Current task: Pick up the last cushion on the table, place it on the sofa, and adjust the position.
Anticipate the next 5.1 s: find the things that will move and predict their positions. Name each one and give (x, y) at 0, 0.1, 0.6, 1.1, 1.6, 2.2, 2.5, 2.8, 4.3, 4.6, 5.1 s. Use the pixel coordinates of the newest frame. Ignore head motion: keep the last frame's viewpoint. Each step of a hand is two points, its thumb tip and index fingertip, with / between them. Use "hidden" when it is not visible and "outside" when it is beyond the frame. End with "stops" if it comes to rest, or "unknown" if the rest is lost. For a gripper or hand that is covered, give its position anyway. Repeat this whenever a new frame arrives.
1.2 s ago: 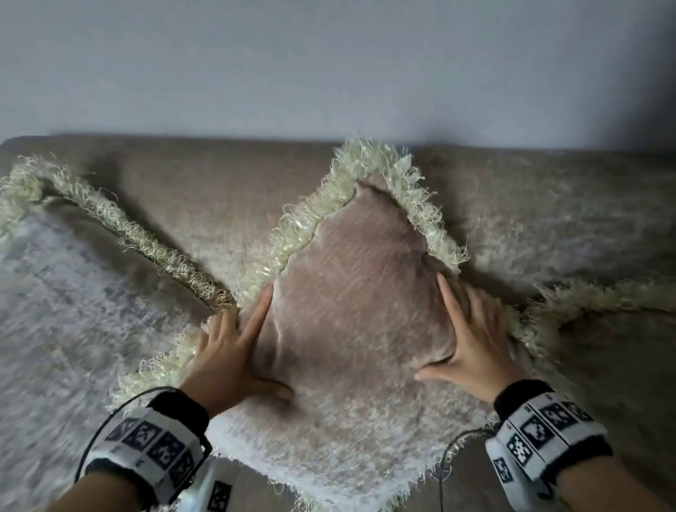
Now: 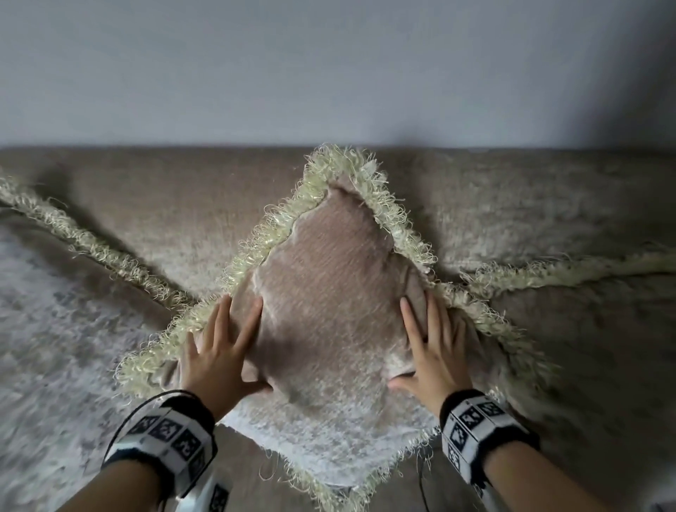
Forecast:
beige fringed velvet cushion: (333, 333) (334, 339) (512, 348) stops
beige fringed velvet cushion: (602, 364) (602, 364) (602, 364) (602, 364) outside (661, 367) outside outside (570, 353) (545, 327) (545, 327)
left hand: (277, 406)/(258, 301) (273, 405)/(252, 304) (319, 378)/(296, 286) (570, 394)/(582, 302) (627, 364)/(634, 269) (624, 369)/(605, 279) outside/(670, 284) outside (611, 375)/(598, 294) outside/(675, 287) outside
right hand: (384, 401)/(405, 297) (387, 405)/(406, 300) (461, 414)/(472, 326) outside outside outside outside outside outside outside outside

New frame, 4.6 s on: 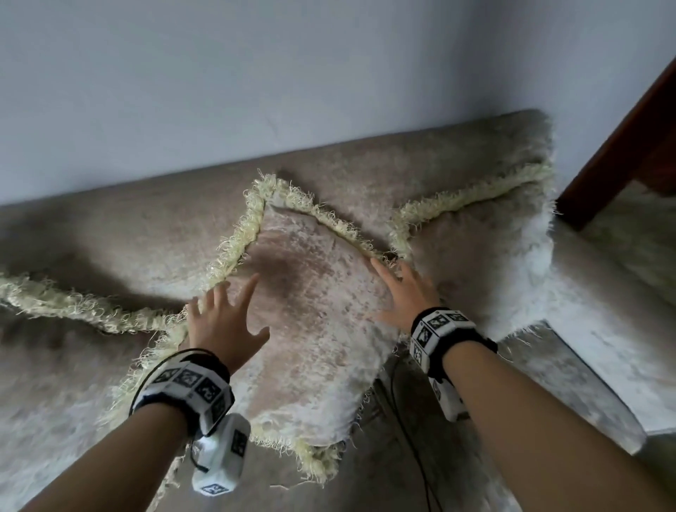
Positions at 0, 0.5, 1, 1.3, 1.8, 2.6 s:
beige fringed velvet cushion: (486, 259) (486, 259) (486, 259) (491, 257) (484, 257) (529, 228)
left hand: (271, 326)/(254, 273) (392, 295)/(392, 251) (498, 261)/(500, 208) (491, 259)/(478, 205) (495, 246)/(470, 210) (541, 234)/(493, 183)
right hand: (376, 311)/(375, 258) (492, 313)/(512, 257) (558, 276)/(566, 231) (526, 266)/(548, 222) (517, 266)/(538, 220) (567, 226)/(572, 162)

